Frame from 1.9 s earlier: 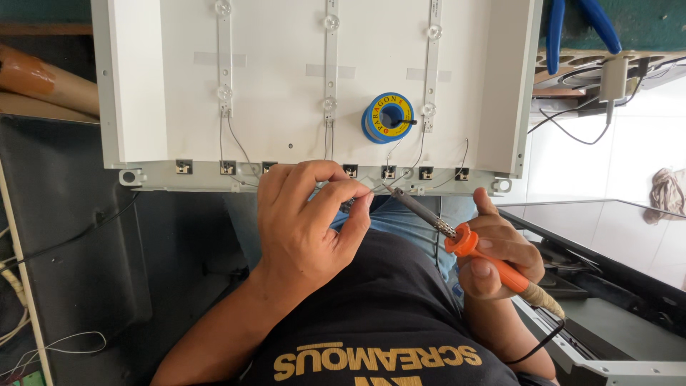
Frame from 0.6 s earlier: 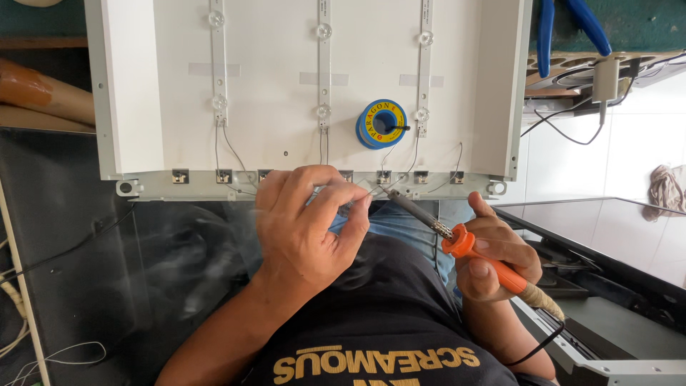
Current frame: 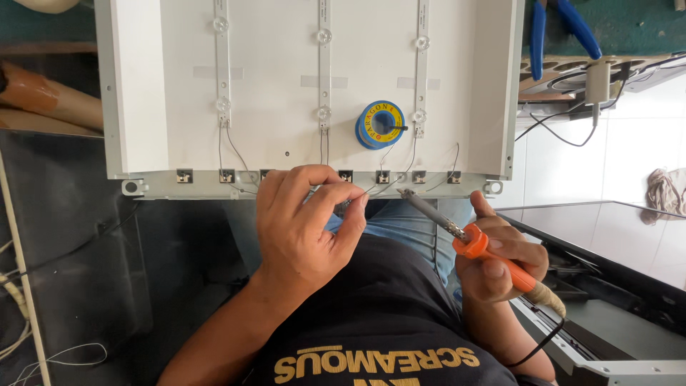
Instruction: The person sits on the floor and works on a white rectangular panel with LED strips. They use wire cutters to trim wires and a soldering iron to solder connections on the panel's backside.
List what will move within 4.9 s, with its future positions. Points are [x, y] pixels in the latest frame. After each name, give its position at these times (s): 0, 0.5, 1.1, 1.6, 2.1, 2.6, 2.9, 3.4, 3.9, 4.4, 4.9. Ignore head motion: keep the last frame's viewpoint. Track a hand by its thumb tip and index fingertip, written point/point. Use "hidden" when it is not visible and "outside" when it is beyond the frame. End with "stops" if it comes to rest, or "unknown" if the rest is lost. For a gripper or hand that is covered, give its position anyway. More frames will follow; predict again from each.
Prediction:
orange-handled soldering iron: [473, 242] [510, 218] [437, 223] [518, 121] [388, 62] [425, 66] [520, 182] [484, 219] [442, 213] [429, 214] [439, 210]
thin piece of wire: [368, 193] [376, 225] [390, 283] [364, 245] [339, 208] [360, 202] [375, 197] [396, 211] [404, 232] stops
left hand: [361, 199]/[359, 199] [367, 224]/[372, 224] [395, 289]/[400, 287] [343, 241]/[331, 186] [327, 226]/[334, 212] [347, 210]/[352, 202] [369, 198]/[361, 204] [389, 214]/[379, 218] [400, 237]/[393, 233] [400, 232]/[392, 241] [395, 229]/[388, 241]
right hand: [495, 274]/[495, 257] [494, 279]/[507, 259] [386, 268]/[428, 272] [452, 159]/[479, 164] [408, 121]/[383, 107] [413, 140]/[416, 118] [523, 234]/[546, 194] [445, 254]/[476, 258] [415, 232]/[440, 246] [408, 239]/[435, 252] [416, 240]/[447, 249]

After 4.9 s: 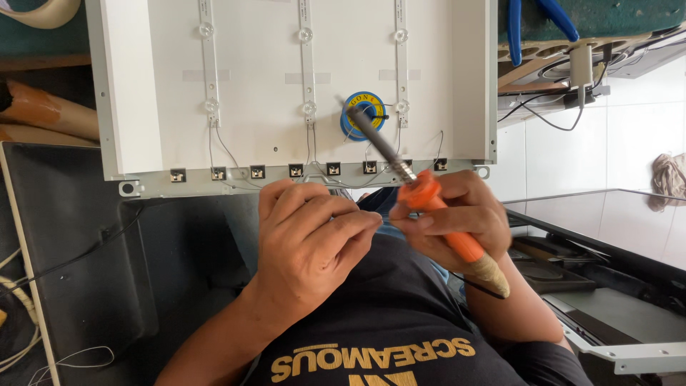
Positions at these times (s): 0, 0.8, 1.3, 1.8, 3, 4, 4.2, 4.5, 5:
orange-handled soldering iron: [421, 194] [449, 229] [445, 226] [443, 225] [442, 221] [450, 220] [443, 215] [431, 206] [426, 204]
thin piece of wire: [383, 219] [360, 177] [360, 175] [361, 174] [360, 170] [342, 165] [330, 152] [336, 149] [338, 151]
left hand: [378, 214]/[371, 226] [352, 179]/[348, 190] [352, 178]/[348, 189] [353, 175]/[350, 185] [353, 171]/[347, 183] [336, 168]/[333, 178] [324, 158]/[322, 165] [330, 153]/[321, 169] [331, 155]/[323, 173]
right hand: [401, 226]/[429, 231] [469, 249]/[475, 241] [464, 247]/[467, 239] [463, 247]/[465, 237] [463, 242]/[466, 234] [474, 242]/[475, 232] [465, 238]/[466, 228] [452, 227]/[457, 218] [445, 228]/[448, 216]

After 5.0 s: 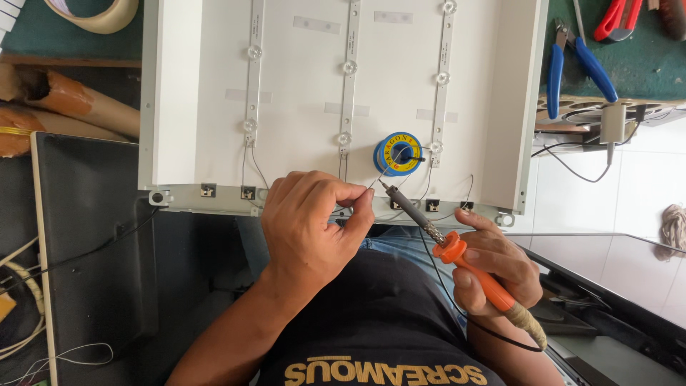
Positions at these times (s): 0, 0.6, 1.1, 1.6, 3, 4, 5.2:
orange-handled soldering iron: [450, 248] [448, 248] [448, 248] [455, 249] [457, 249] [513, 256] outside
left hand: [363, 190]/[355, 208] [366, 190]/[356, 208] [367, 189]/[357, 208] [366, 190]/[357, 209] [368, 191]/[358, 210] [371, 205]/[360, 209] unknown
right hand: [468, 275]/[472, 262] [465, 274]/[468, 262] [466, 274]/[469, 262] [478, 273]/[477, 263] [478, 273]/[477, 263] [541, 287]/[544, 276] outside

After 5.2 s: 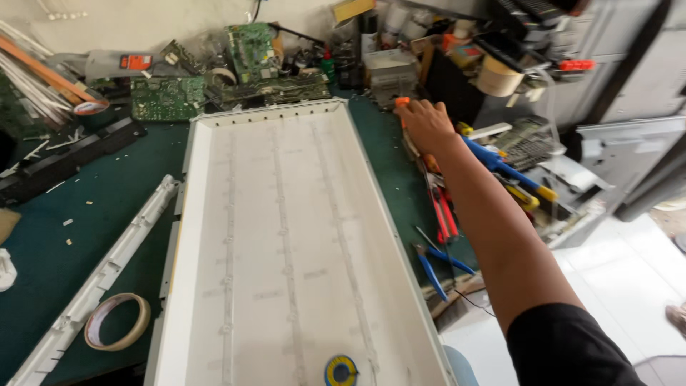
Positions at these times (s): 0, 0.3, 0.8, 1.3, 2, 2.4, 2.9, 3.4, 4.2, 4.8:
orange-handled soldering iron: [403, 104] [392, 100] [387, 105] [386, 118] stops
thin piece of wire: hidden hidden hidden hidden outside outside outside outside [414, 360] [414, 356]
right hand: [405, 129]/[396, 115] [393, 114]/[388, 106] [390, 122]/[382, 114] [390, 133]/[378, 116] outside outside outside outside [449, 363]/[446, 357] [456, 358]/[457, 351]

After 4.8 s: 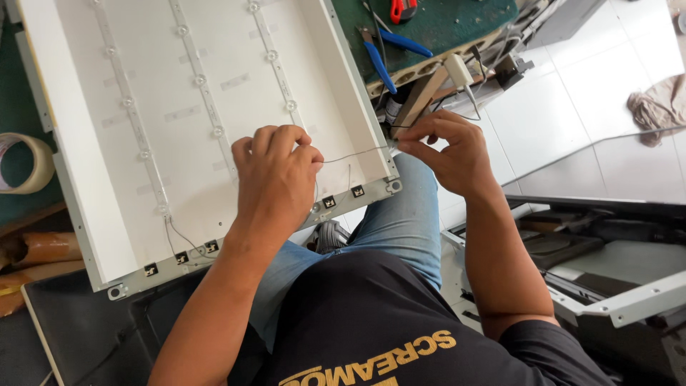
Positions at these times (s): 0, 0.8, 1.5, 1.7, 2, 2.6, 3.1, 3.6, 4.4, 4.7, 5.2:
blue-handled wire cutters: [385, 47] [385, 47] [385, 47] [385, 47] [385, 47] outside [472, 21] [398, 257] [348, 256] [356, 258] [524, 197]
thin piece of wire: [357, 154] [338, 212] [315, 284] [323, 281] [318, 280] hidden hidden [341, 252] [333, 255] [338, 255] [350, 274]
left hand: [314, 170]/[314, 171] [245, 286]/[245, 288] [311, 306]/[307, 282] [314, 294]/[313, 290] [295, 285]/[296, 279] [302, 270]/[312, 265] [316, 274]/[319, 275] [336, 259]/[340, 253] [331, 266]/[335, 260] [335, 266]/[340, 261] [345, 278]/[350, 283]
right hand: [401, 150]/[402, 143] [412, 209]/[414, 210] [327, 293]/[328, 296] [329, 287]/[332, 284] [385, 78]/[393, 78] outside [487, 62]/[468, 59] [408, 273]/[401, 277] [343, 272]/[362, 270] [351, 271]/[371, 274] [530, 200]/[496, 214]

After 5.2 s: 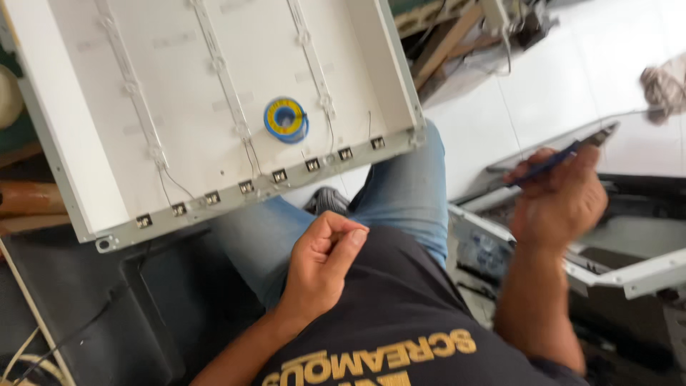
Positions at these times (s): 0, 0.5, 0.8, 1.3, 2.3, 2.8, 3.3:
blue-handled wire cutters: [568, 153] [411, 210] [400, 214] [392, 232] [350, 247] [356, 245] [364, 239]
thin piece of wire: [368, 229] [376, 224] [373, 219] [378, 229] [324, 269] [328, 264] [332, 261]
left hand: [363, 233]/[367, 239] [370, 233]/[377, 233] [365, 229]/[369, 223] [374, 247]/[381, 242] [341, 242]/[338, 230] [347, 240]/[344, 227] [352, 238]/[349, 225]
right hand: [572, 158]/[529, 174] [384, 228]/[384, 212] [385, 227]/[384, 216] [382, 243]/[389, 236] [360, 244]/[374, 241] [360, 245]/[376, 246] [366, 239]/[385, 244]

